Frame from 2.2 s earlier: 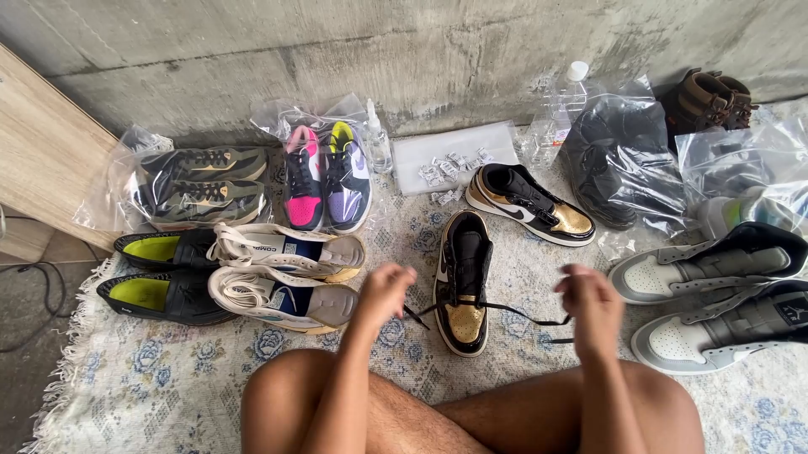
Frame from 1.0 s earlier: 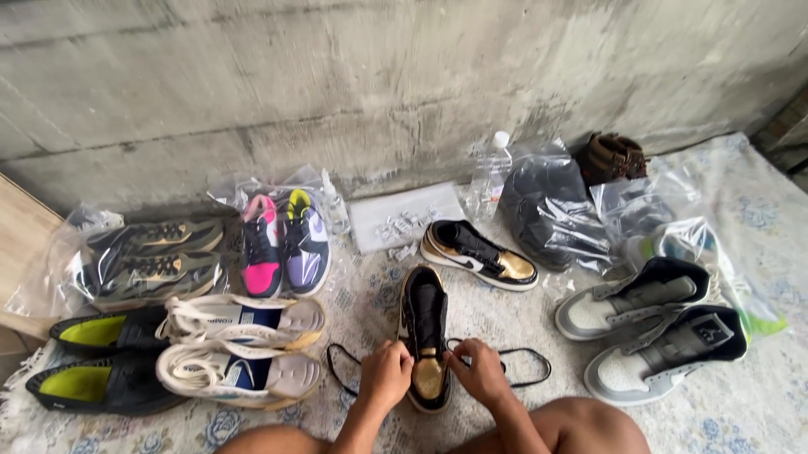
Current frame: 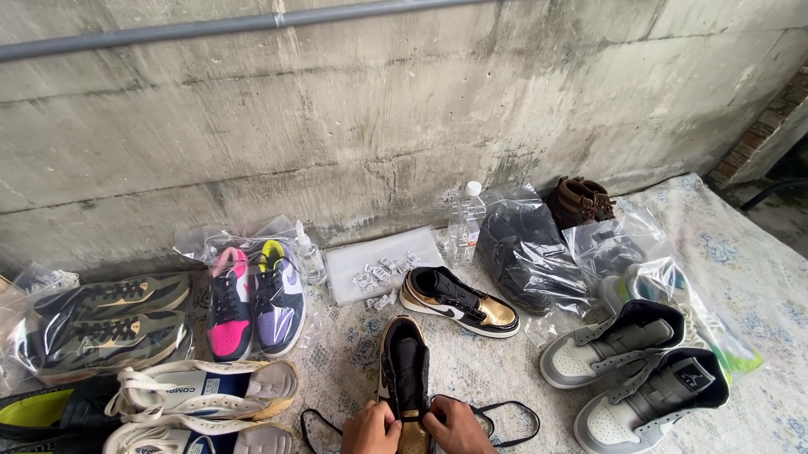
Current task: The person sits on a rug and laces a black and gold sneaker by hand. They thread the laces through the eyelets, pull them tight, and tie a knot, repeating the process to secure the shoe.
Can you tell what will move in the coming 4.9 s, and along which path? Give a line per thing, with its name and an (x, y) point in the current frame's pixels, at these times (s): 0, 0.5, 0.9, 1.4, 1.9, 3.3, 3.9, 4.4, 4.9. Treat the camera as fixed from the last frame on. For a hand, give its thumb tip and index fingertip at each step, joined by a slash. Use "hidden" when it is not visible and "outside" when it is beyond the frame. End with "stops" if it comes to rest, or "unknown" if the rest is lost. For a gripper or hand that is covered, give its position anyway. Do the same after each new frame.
black and gold sneaker: (405, 385) (407, 386) (409, 393) (408, 400) (410, 402) (405, 406) stops
black shoelace: (423, 415) (421, 413) (418, 414) (415, 419) (417, 421) (416, 426) stops
left hand: (394, 426)/(386, 430) (403, 424)/(389, 434) (402, 423)/(388, 432) (393, 428)/(389, 431) (401, 425)/(389, 435) (395, 424)/(387, 411) (394, 434)/(390, 435) (399, 450)/outside (401, 449)/(387, 453)
right hand: (428, 419)/(431, 428) (427, 417)/(431, 427) (425, 414)/(433, 430) (427, 418)/(424, 434) (429, 421)/(431, 435) (427, 421)/(434, 434) (431, 425)/(433, 437) (431, 448)/(437, 447) (422, 447)/(435, 451)

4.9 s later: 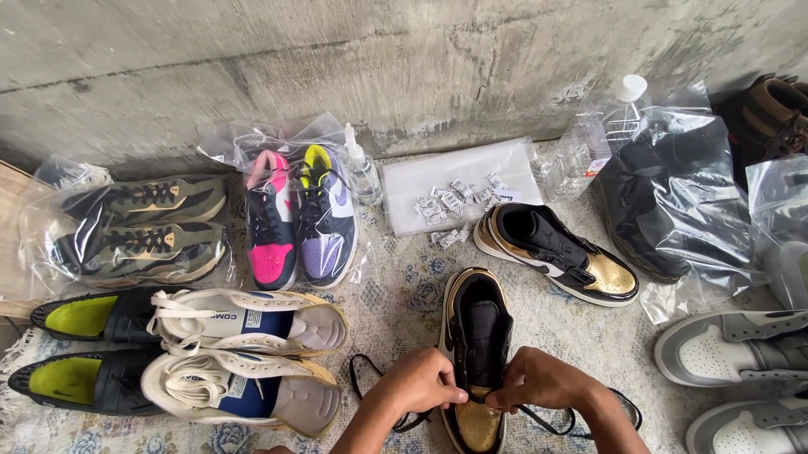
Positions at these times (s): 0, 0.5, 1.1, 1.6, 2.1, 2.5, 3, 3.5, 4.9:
left hand: (463, 401)/(446, 402) (464, 364)/(444, 337) (454, 367)/(444, 337) (453, 367)/(446, 335) (453, 369)/(442, 332) (469, 388)/(481, 316) (445, 422)/(464, 394) (459, 315)/(467, 309) (446, 305)/(431, 281)
right hand: (489, 406)/(503, 410) (496, 367)/(497, 352) (486, 347)/(491, 286) (475, 338)/(468, 297) (482, 354)/(479, 341) (489, 384)/(482, 362) (522, 440)/(494, 410) (522, 327)/(516, 316) (514, 309)/(494, 299)

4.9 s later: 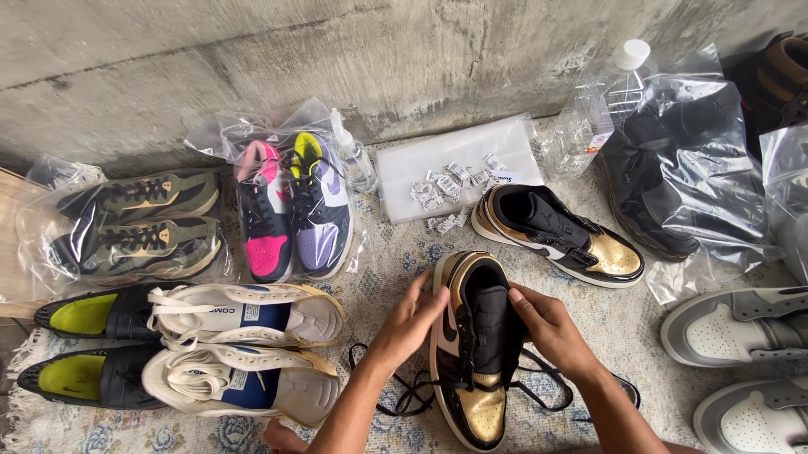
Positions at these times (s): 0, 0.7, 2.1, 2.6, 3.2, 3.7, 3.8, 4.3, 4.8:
black and gold sneaker: (476, 349) (475, 347) (478, 332) stops
black shoelace: (525, 378) (525, 378) (494, 368) (499, 365) (497, 370) (519, 367) (508, 363) (523, 380) (481, 377)
left hand: (440, 293)/(429, 269) (448, 295)/(442, 285) (452, 367)/(448, 369) (448, 368)/(443, 369) (454, 364)/(457, 372) (434, 385)/(399, 405) (465, 382)/(448, 369) (509, 376)/(507, 379) (550, 446)/(539, 428)
right hand: (514, 295)/(494, 285) (519, 288)/(496, 287) (510, 375)/(516, 380) (519, 377)/(524, 376) (523, 379)/(532, 395) (532, 393)/(505, 383) (518, 396)/(486, 381) (579, 381)/(540, 409) (371, 280)/(343, 296)

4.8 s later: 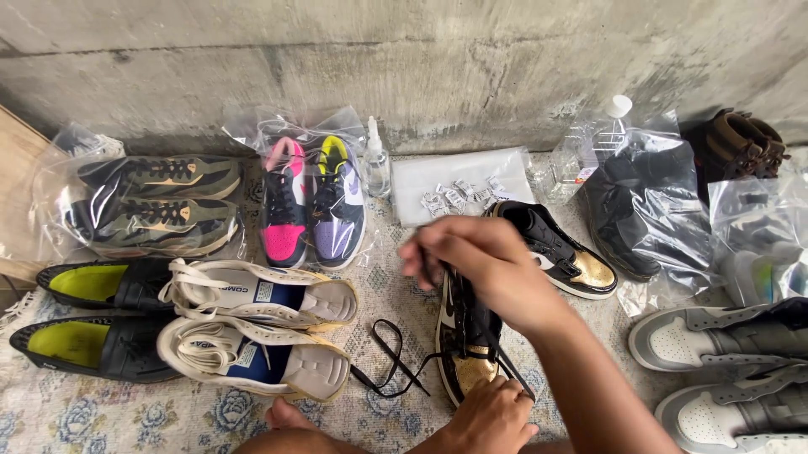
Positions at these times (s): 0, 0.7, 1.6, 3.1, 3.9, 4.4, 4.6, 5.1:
black shoelace: (487, 349) (465, 355) (467, 335) (475, 348) (467, 346) (472, 346) (468, 347) (465, 343)
left hand: (532, 426)/(523, 412) (510, 366)/(505, 381) (419, 288)/(427, 284) (382, 272)/(389, 267) (365, 265)/(373, 260) (356, 262)/(363, 258) (340, 262)/(344, 264) (356, 263)/(355, 265)
right hand: (432, 241)/(404, 255) (540, 396)/(519, 393) (511, 379)/(514, 390) (566, 419)/(565, 424) (573, 434)/(572, 431) (591, 433)/(589, 428) (587, 433)/(592, 432) (575, 432)/(572, 413)

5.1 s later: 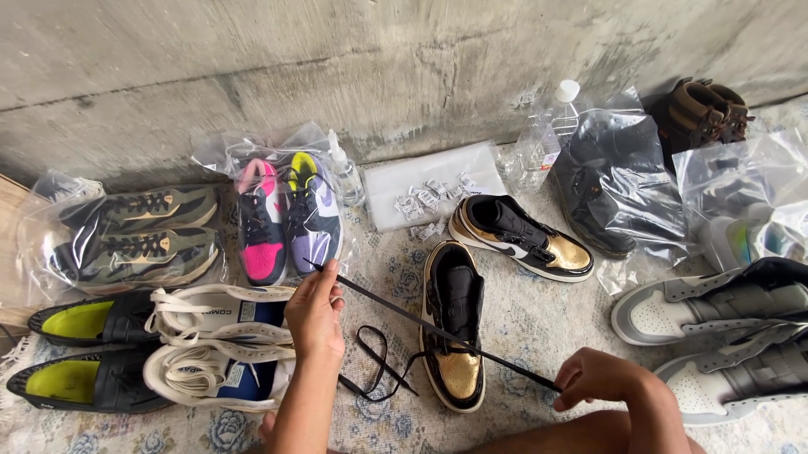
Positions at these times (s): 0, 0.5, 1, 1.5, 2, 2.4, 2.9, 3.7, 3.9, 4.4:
black shoelace: (446, 334) (446, 334) (449, 329) (436, 329) (435, 333) (432, 333) (431, 334) (437, 349) (454, 373) (459, 381)
left hand: (332, 268)/(331, 270) (449, 317)/(448, 314) (429, 300)/(435, 305) (301, 258)/(313, 256) (276, 260)/(289, 259) (282, 259)/(285, 266) (289, 263)/(292, 266) (333, 273)/(343, 268) (399, 316)/(400, 325) (413, 341)/(415, 346)
right hand: (562, 411)/(559, 393) (479, 347)/(471, 323) (462, 356)/(458, 360) (537, 393)/(534, 390) (563, 407)/(566, 402) (549, 394)/(564, 402) (544, 396)/(557, 398) (557, 407)/(554, 400) (551, 407)/(543, 400) (525, 377)/(533, 372)

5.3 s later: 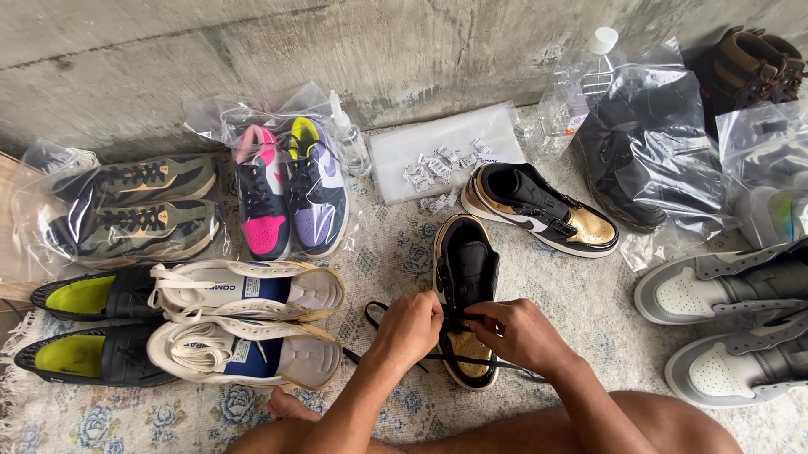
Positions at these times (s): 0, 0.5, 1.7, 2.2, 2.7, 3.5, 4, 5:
black shoelace: (465, 332) (465, 331) (454, 344) (453, 348) (473, 334) (479, 330) (468, 333) (485, 325)
left hand: (435, 317)/(436, 317) (442, 320)/(441, 319) (452, 322)/(442, 320) (448, 312)/(436, 319) (445, 316)/(438, 319) (446, 331)/(437, 318) (409, 313)/(419, 304) (476, 329)/(470, 327)
right hand: (478, 328)/(470, 313) (479, 325)/(470, 313) (468, 320)/(463, 311) (468, 323)/(467, 319) (510, 314)/(507, 310) (497, 329)/(500, 305) (495, 324)/(500, 324) (496, 324)/(498, 321)

